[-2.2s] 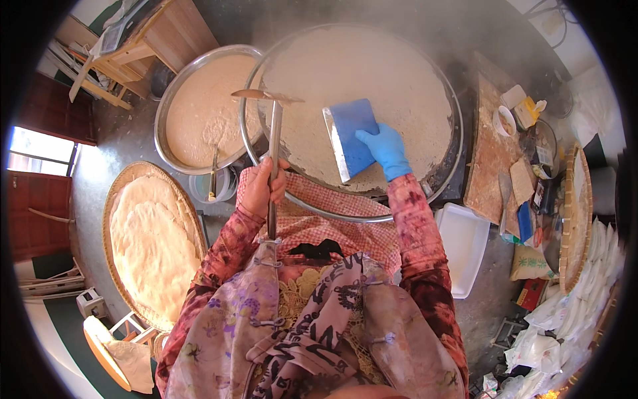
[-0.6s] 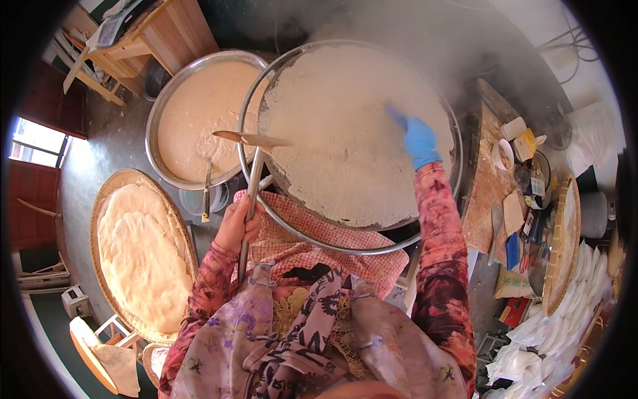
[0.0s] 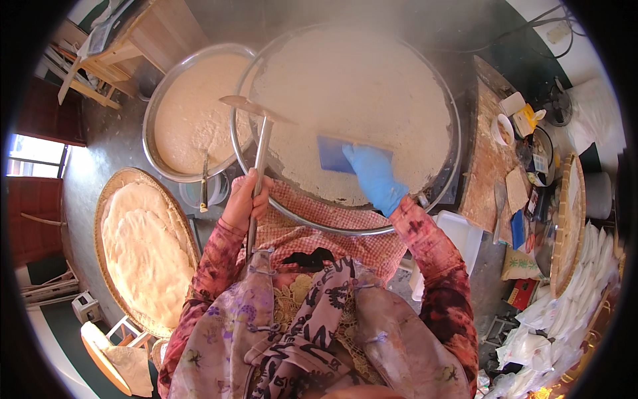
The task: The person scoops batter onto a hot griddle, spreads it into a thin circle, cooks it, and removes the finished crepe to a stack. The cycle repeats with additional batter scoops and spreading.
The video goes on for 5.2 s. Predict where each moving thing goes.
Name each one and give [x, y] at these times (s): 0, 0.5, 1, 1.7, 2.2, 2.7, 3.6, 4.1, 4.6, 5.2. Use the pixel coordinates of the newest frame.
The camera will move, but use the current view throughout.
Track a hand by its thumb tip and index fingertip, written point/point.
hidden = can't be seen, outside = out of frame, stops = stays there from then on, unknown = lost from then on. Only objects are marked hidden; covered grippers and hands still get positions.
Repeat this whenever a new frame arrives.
blue plastic scraper: [349, 157] [395, 97] [368, 182] [420, 198] [413, 200] [417, 194] [410, 209] [406, 247] [437, 267] [456, 259]
T-shaped wooden spreader with metal handle: [262, 152] [257, 160] [295, 153] [335, 205] [289, 188] [288, 175] [301, 178] [426, 218] [392, 303] [392, 303]
left hand: [250, 169]/[269, 184] [247, 178]/[268, 193] [289, 161]/[303, 173] [312, 183]/[329, 194] [274, 177]/[294, 187] [271, 165]/[291, 172] [292, 170]/[309, 170] [408, 217]/[413, 202] [241, 149]/[243, 151] [288, 192]/[293, 195]
right hand: [353, 158]/[352, 155] [409, 106]/[404, 98] [398, 195]/[383, 174] [434, 210]/[428, 193] [429, 208]/[425, 192] [429, 208]/[421, 194] [418, 230]/[419, 216] [422, 258]/[418, 242] [442, 274]/[430, 270] [454, 262]/[456, 253]

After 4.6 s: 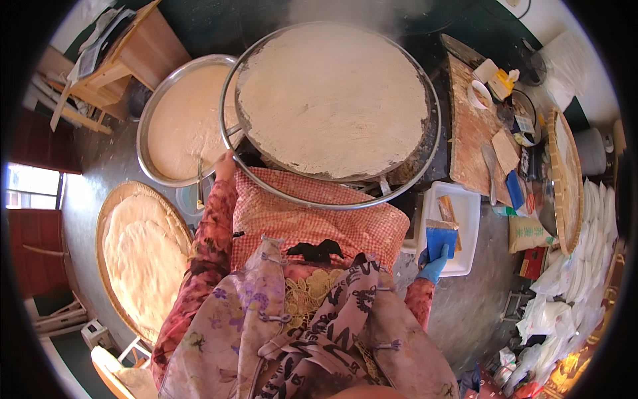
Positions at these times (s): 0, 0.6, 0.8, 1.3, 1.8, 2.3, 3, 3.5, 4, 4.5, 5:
blue plastic scraper: [441, 239] [456, 224] [409, 180] [330, 184] [368, 174] [335, 169] [291, 183] [330, 191] [339, 173] [366, 145] [309, 105]
left hand: [232, 148]/[234, 150] [281, 183]/[286, 186] [301, 192]/[306, 197] [283, 187]/[288, 192] [311, 201]/[315, 207] [304, 196]/[308, 199] [321, 209]/[325, 203] [277, 183]/[281, 185] [307, 201]/[311, 207] [301, 200]/[303, 205] [302, 202]/[304, 207]
right hand: [447, 245]/[434, 244] [455, 227]/[456, 219] [410, 186]/[414, 175] [343, 199]/[331, 175] [379, 190]/[376, 176] [344, 190]/[341, 174] [298, 189]/[300, 186] [348, 200]/[339, 176] [352, 185]/[347, 164] [376, 162]/[374, 144] [312, 127]/[315, 124]

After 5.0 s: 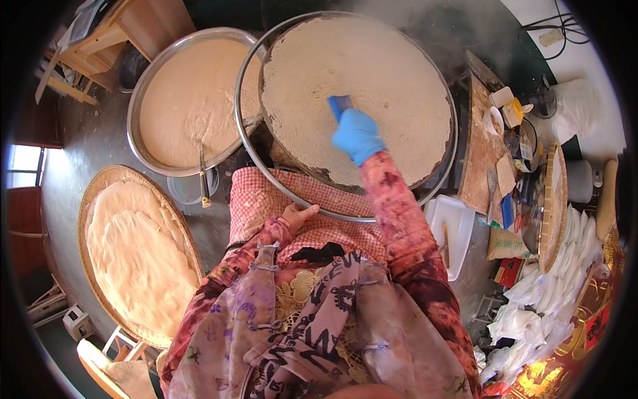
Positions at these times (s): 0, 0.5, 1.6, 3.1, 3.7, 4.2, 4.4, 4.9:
blue plastic scraper: [341, 107] [362, 139] [329, 132] [448, 157] [329, 127] [417, 129] [373, 111] [333, 168]
left hand: [317, 205]/[315, 208] [314, 207]/[312, 207] [316, 210]/[314, 210] [314, 206]/[313, 206] [303, 194]/[305, 196] [268, 163]/[274, 170] [278, 172]/[283, 176] [317, 201]/[317, 204]
right hand: [341, 131]/[343, 127] [368, 145]/[373, 138] [329, 144]/[329, 139] [447, 161]/[454, 160] [333, 135]/[334, 133] [414, 145]/[414, 134] [386, 131]/[385, 126] [357, 179]/[349, 168]

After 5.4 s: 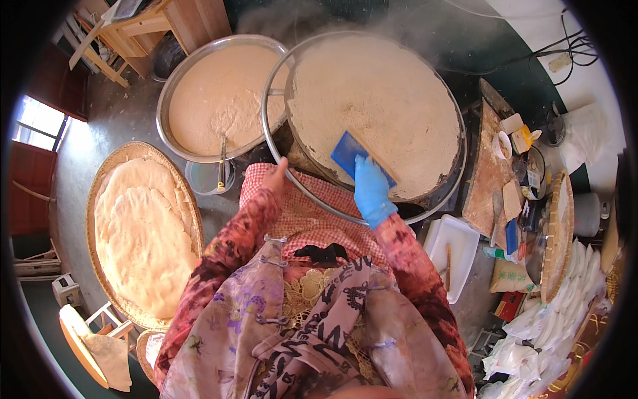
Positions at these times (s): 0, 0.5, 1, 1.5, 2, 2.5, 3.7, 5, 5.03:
blue plastic scraper: [359, 160] [397, 182] [312, 182] [303, 157] [294, 136] [290, 119] [296, 100] [349, 79] [350, 78]
large thin round crepe: [375, 115] [375, 115] [375, 115] [370, 119] [370, 114] [375, 111] [383, 105] [408, 102] [409, 103]
left hand: [284, 159]/[290, 167] [296, 170]/[299, 175] [342, 225]/[346, 221] [306, 181]/[306, 183] [322, 196]/[326, 196] [304, 180]/[309, 187] [304, 171]/[304, 174] [295, 213]/[299, 217] [288, 212]/[293, 217]
right hand: [364, 172]/[362, 161] [404, 194]/[403, 183] [335, 198]/[329, 179] [312, 168]/[313, 161] [310, 150]/[309, 140] [308, 133]/[306, 125] [316, 112]/[313, 105] [361, 89]/[364, 89] [362, 88]/[365, 89]

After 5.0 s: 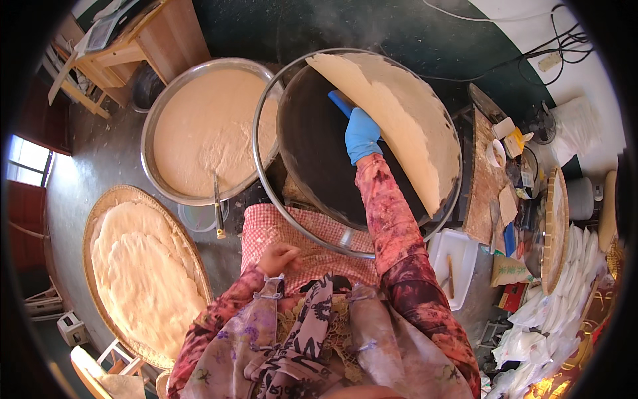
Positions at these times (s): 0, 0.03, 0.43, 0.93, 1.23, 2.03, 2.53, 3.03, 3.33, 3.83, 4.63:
blue plastic scraper: [341, 104] [342, 103] [348, 131] [355, 172] [360, 200] [427, 232] [402, 188] [352, 187] [342, 194] [352, 195] [481, 183]
large thin round crepe: [401, 120] [402, 121] [406, 115] [380, 133] [381, 143] [306, 168] [123, 269] [117, 288] [124, 287] [128, 280] [125, 274]
left hand: [300, 251]/[304, 254] [293, 250]/[297, 254] [282, 245]/[287, 248] [273, 222]/[269, 207] [308, 170]/[306, 139] [276, 91]/[264, 88] [132, 312]/[131, 306] [145, 308]/[150, 309] [157, 306]/[166, 307] [164, 305]/[170, 306] [217, 223]/[210, 221]
right hand: [355, 114]/[357, 114] [355, 114]/[358, 113] [370, 104]/[374, 99] [372, 174]/[377, 162] [373, 207]/[372, 192] [424, 233]/[431, 219] [414, 193]/[421, 177] [386, 193]/[390, 175] [379, 198]/[383, 178] [382, 204]/[388, 187] [477, 186]/[479, 187]

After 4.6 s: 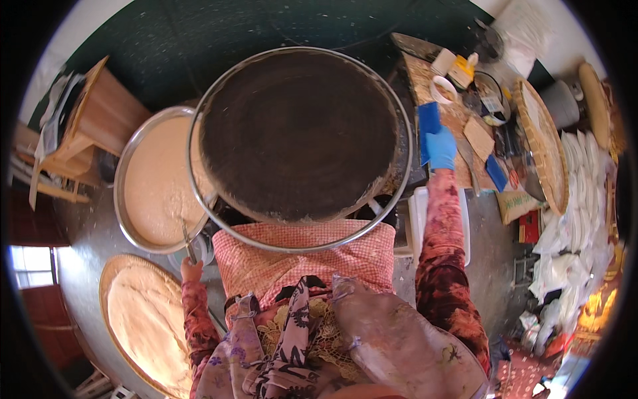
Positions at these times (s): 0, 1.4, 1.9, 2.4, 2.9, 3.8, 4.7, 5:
blue plastic scraper: [430, 128] [458, 161] stops
T-shaped wooden spreader with metal handle: hidden [446, 230] [448, 228] [461, 244] [456, 231] [462, 233] [448, 200] [420, 178]
metal ladle with black and yellow handle: [185, 233] [177, 220] [190, 216] [174, 224] [185, 215] [194, 213] [169, 215] [149, 215]
left hand: [200, 261]/[195, 260] [190, 244]/[193, 245] [198, 229]/[205, 227] [179, 241]/[189, 236] [202, 237]/[195, 234] [203, 224]/[208, 226] [173, 236]/[181, 226] [149, 240]/[160, 230]
right hand: [431, 132]/[436, 132] [429, 230]/[424, 233] [440, 227]/[433, 227] [451, 235]/[445, 234] [439, 220]/[438, 232] [438, 233]/[438, 243] [423, 208]/[425, 200] [402, 194]/[401, 187]

